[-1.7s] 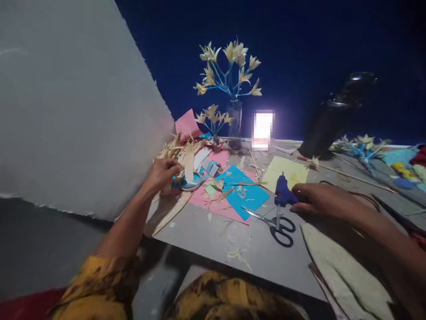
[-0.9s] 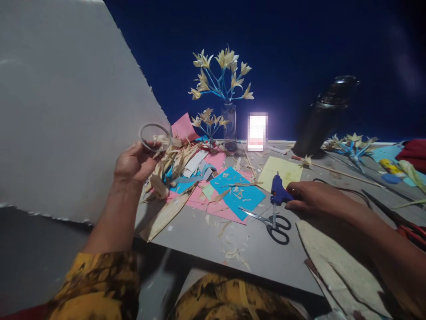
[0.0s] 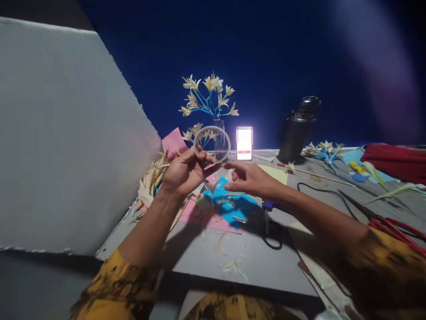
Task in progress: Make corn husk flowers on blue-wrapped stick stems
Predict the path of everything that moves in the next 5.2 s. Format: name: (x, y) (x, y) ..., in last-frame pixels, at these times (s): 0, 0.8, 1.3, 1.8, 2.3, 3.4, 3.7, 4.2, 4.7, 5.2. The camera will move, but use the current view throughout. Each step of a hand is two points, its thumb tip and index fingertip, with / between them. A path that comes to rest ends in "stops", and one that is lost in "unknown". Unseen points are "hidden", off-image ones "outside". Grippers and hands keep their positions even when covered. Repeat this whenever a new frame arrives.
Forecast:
white tape roll: (212, 145) (161, 138) (171, 150) (180, 147) (174, 146) (174, 149) (178, 152) (225, 183) (238, 195) (242, 204)
left hand: (199, 146)/(199, 148) (144, 142)/(138, 142) (158, 156)/(159, 156) (167, 149)/(167, 152) (162, 151)/(162, 153) (159, 150)/(165, 151) (163, 153)/(169, 154) (209, 175)/(214, 182) (239, 211)/(236, 193) (243, 224)/(231, 196)

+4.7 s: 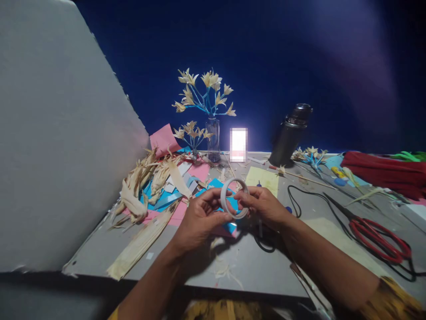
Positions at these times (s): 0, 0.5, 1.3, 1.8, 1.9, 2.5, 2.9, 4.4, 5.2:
white tape roll: (235, 198) (240, 209) (239, 209) (240, 208) (240, 211) (242, 204) (242, 203) (245, 224) (207, 205)
left hand: (237, 216)/(234, 197) (241, 230)/(229, 200) (227, 217)/(227, 218) (221, 220)/(222, 218) (223, 219)/(223, 217) (223, 227)/(219, 227) (219, 227)/(225, 229) (235, 223)/(228, 225) (203, 221)/(202, 218)
right hand: (238, 195)/(235, 201) (242, 193)/(236, 204) (241, 195)/(237, 208) (241, 194)/(237, 207) (240, 196)/(238, 208) (243, 191)/(242, 204) (243, 189)/(242, 203) (242, 201)/(238, 216) (275, 245)/(275, 243)

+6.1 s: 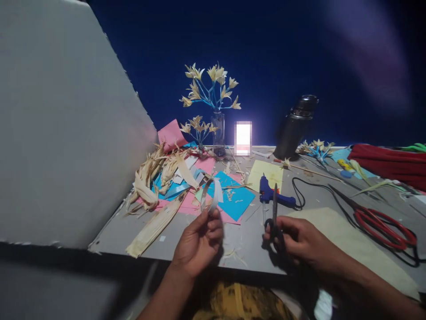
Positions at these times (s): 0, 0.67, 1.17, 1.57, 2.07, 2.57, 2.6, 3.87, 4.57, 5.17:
white tape roll: (212, 194) (219, 196) (222, 202) (216, 204) (187, 196) (160, 193) (158, 193) (162, 196) stops
black-handled scissors: (274, 220) (257, 207) (251, 199) (246, 197) (246, 199) (241, 203) (241, 203) (246, 217) (247, 220) (248, 222)
left hand: (209, 212)/(212, 209) (217, 210)/(219, 210) (225, 215)/(222, 214) (219, 216)/(216, 215) (193, 209)/(191, 210) unknown
right hand: (273, 236)/(270, 239) (259, 218)/(262, 206) (255, 207)/(256, 201) (250, 203)/(253, 202) (251, 205)/(251, 205) (249, 209)/(251, 210) (249, 209)/(251, 211) (248, 234)/(257, 235) (247, 236)/(265, 234) (249, 241)/(264, 238)

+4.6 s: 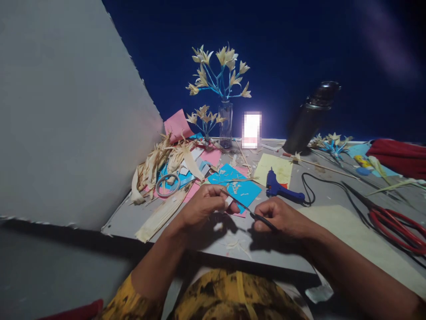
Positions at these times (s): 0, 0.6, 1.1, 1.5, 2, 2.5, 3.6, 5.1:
black-handled scissors: (252, 213) (253, 215) (256, 209) (252, 217) (253, 220) (267, 188) (241, 192) (239, 209)
small piece of white tape: (229, 202) (231, 204) (222, 208) (230, 206) (228, 207) (223, 204) hidden hidden
left hand: (226, 209)/(225, 207) (230, 210)/(229, 207) (223, 215)/(216, 214) (231, 214)/(225, 212) (228, 215)/(226, 214) (229, 211)/(221, 214) (252, 205)/(252, 209) (246, 201)/(244, 205)
right hand: (252, 229)/(270, 228) (254, 234)/(269, 232) (258, 225)/(272, 231) (256, 240)/(267, 237) (253, 237)/(270, 239) (262, 201)/(270, 208) (252, 219)/(250, 212) (319, 265)/(337, 275)

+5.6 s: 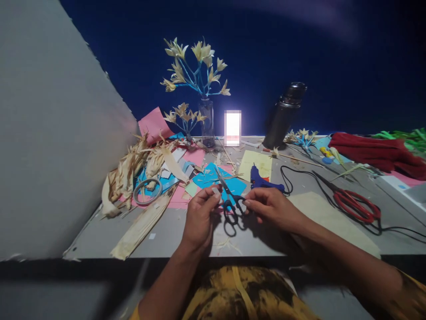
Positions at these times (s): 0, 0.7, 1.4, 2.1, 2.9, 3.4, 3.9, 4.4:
black-handled scissors: (230, 201) (240, 216) (235, 202) stops
small piece of white tape: (218, 189) (220, 199) (236, 210) (238, 216) (237, 224) (235, 224) (228, 230) (230, 229)
left hand: (224, 193)/(221, 195) (225, 201)/(219, 206) (241, 213)/(234, 217) (242, 221)/(237, 218) (237, 234)/(234, 229) (234, 230)/(233, 220) (223, 233)/(226, 228) (237, 229)/(228, 219)
right hand: (242, 203)/(246, 212) (252, 212)/(254, 221) (236, 208)/(240, 213) (239, 208)/(246, 222) (240, 228)/(244, 231) (241, 225)/(244, 230) (235, 230)/(237, 236) (234, 229)/(237, 236)

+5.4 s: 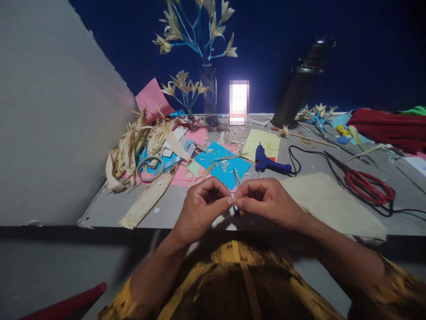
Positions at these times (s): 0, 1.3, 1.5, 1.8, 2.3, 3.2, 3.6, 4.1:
small piece of white tape: (233, 202) (231, 206) (228, 215) (228, 213) (224, 214) (226, 213) (226, 208) (231, 210)
left hand: (237, 200)/(227, 200) (237, 204)/(226, 206) (237, 208)/(225, 206) (236, 206)/(225, 204) (235, 204)/(223, 205) (234, 206)/(223, 204) (232, 204)/(223, 204) (235, 206)/(224, 203)

